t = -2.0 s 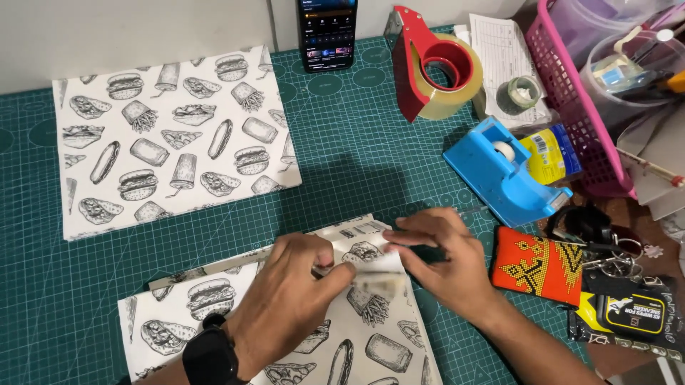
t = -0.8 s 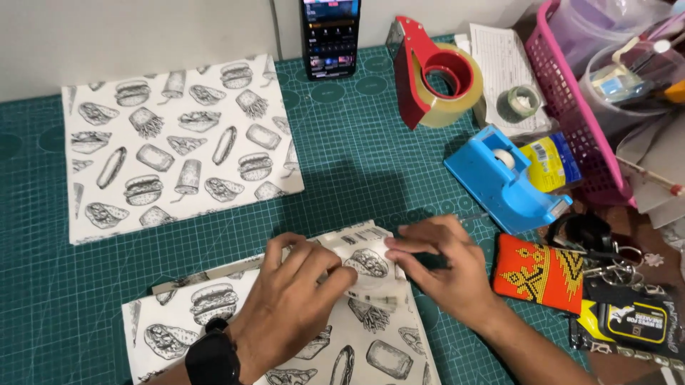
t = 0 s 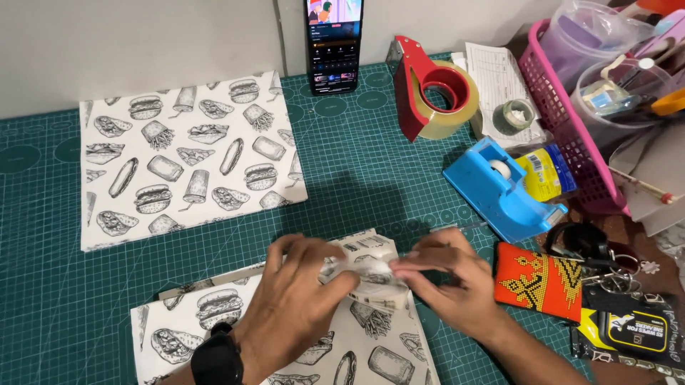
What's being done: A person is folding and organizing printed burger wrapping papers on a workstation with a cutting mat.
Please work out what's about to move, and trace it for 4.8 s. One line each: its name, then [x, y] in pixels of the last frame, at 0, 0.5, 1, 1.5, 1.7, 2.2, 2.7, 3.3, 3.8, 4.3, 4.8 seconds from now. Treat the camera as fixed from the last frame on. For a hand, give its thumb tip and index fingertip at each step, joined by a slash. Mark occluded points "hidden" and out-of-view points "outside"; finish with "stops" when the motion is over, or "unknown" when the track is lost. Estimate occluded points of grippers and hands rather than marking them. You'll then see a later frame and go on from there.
batch of large printed wrapping papers: [294, 333] [295, 332] [294, 334] [294, 334] [294, 334] [295, 334] [295, 334] [301, 333] [304, 335] [291, 335] [269, 345]
left hand: [335, 283]/[348, 281] [329, 281]/[348, 278] [329, 279]/[346, 280] [321, 278]/[347, 283] [334, 281]/[350, 284] [336, 280]/[346, 282] [336, 281]/[349, 282] [329, 282]/[348, 284] [332, 284]/[348, 279] [318, 277]/[344, 280] [326, 276]/[338, 280]

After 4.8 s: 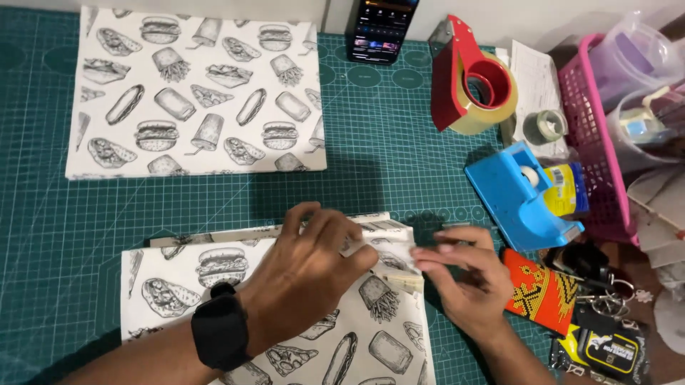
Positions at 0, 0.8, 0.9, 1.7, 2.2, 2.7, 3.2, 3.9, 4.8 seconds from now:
batch of large printed wrapping papers: [276, 315] [278, 311] [278, 311] [279, 306] [278, 308] [278, 312] [275, 312] [279, 313] outside
left hand: [348, 254]/[361, 260] [334, 259]/[362, 265] [337, 259]/[365, 261] [338, 259]/[369, 262] [340, 259]/[372, 259] [341, 259]/[369, 264] [339, 262]/[369, 263] [354, 258]/[374, 261] unknown
right hand: [418, 266]/[438, 247] [408, 255]/[427, 228] [414, 263]/[434, 239] [408, 254]/[425, 228] [406, 255]/[425, 231] [406, 257]/[421, 232] [407, 257]/[420, 237] [435, 280]/[441, 262] [462, 241]/[465, 218]

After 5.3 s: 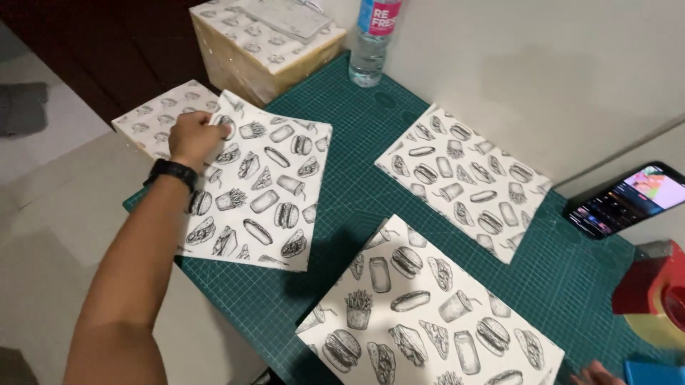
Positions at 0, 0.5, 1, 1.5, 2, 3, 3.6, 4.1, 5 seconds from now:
batch of large printed wrapping papers: [255, 187] [245, 194] [237, 192] stops
left hand: [229, 130]/[222, 124] [232, 118]/[210, 106] [405, 181]/[417, 150] [396, 179]/[409, 153] [392, 176]/[403, 152] [393, 173]/[402, 153] [532, 335]/[542, 323] [526, 332]/[536, 313] [519, 314]/[519, 329]

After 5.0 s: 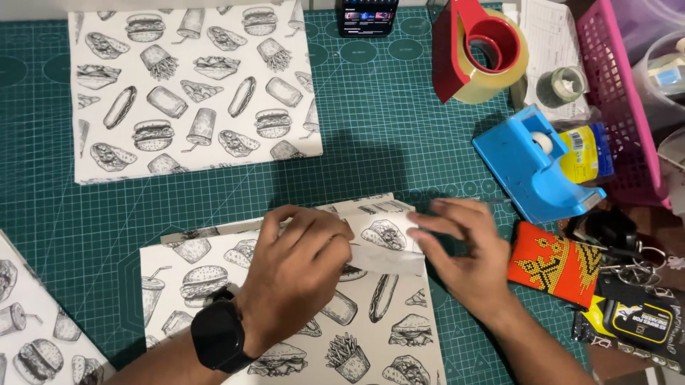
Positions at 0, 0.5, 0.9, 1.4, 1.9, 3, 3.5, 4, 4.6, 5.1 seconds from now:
left hand: [333, 237]/[341, 257] [329, 240]/[350, 251] [332, 243]/[350, 247] [329, 245]/[354, 248] [331, 245]/[355, 244] [341, 251]/[352, 249] [336, 246]/[353, 250] [335, 250]/[353, 253] [335, 250]/[351, 249] [349, 252]/[356, 250]
right hand: [413, 238]/[437, 211] [420, 236]/[441, 211] [429, 242]/[451, 217] [423, 236]/[437, 212] [410, 236]/[433, 210] [430, 242]/[435, 228] [420, 235]/[431, 214] [409, 236]/[422, 215] [422, 246]/[429, 231] [434, 238]/[445, 220]

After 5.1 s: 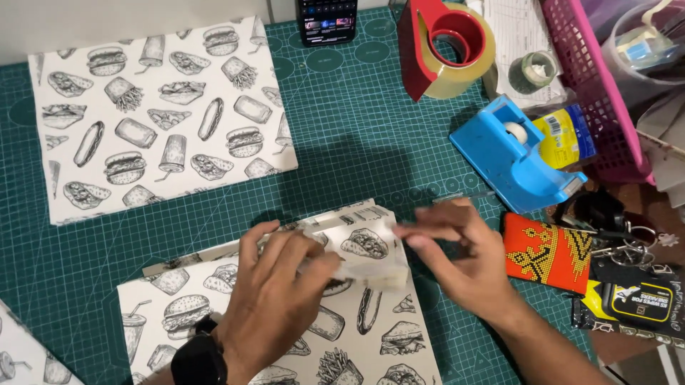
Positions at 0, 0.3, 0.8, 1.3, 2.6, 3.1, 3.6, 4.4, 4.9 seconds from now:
left hand: [327, 267]/[334, 264] [316, 266]/[327, 265] [316, 265]/[330, 263] [318, 262]/[329, 258] [303, 263]/[330, 262] [299, 265]/[324, 267] [304, 266]/[324, 266] stops
right hand: [410, 244]/[419, 225] [399, 255]/[403, 240] [406, 245]/[416, 227] [395, 240]/[404, 217] [394, 241]/[405, 213] [402, 242]/[410, 225] [390, 248]/[401, 229] [389, 245]/[399, 221] [384, 247]/[398, 219]

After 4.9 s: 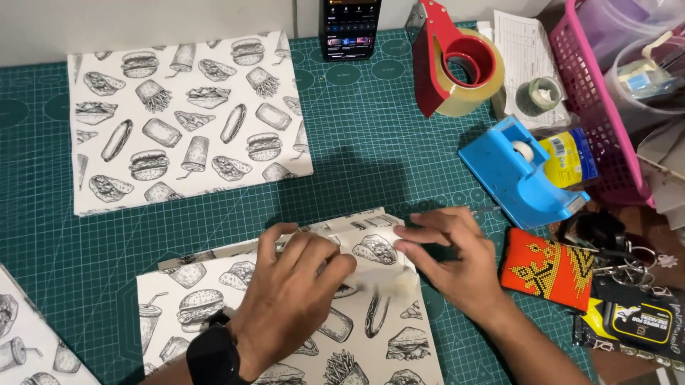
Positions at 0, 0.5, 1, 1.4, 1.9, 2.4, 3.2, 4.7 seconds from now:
right hand: [396, 250]/[411, 224] [397, 247]/[412, 224] [396, 247]/[409, 230] [395, 248]/[408, 223] [395, 251]/[410, 221] [396, 253]/[409, 229] [398, 251]/[411, 221] [410, 256]/[418, 242]

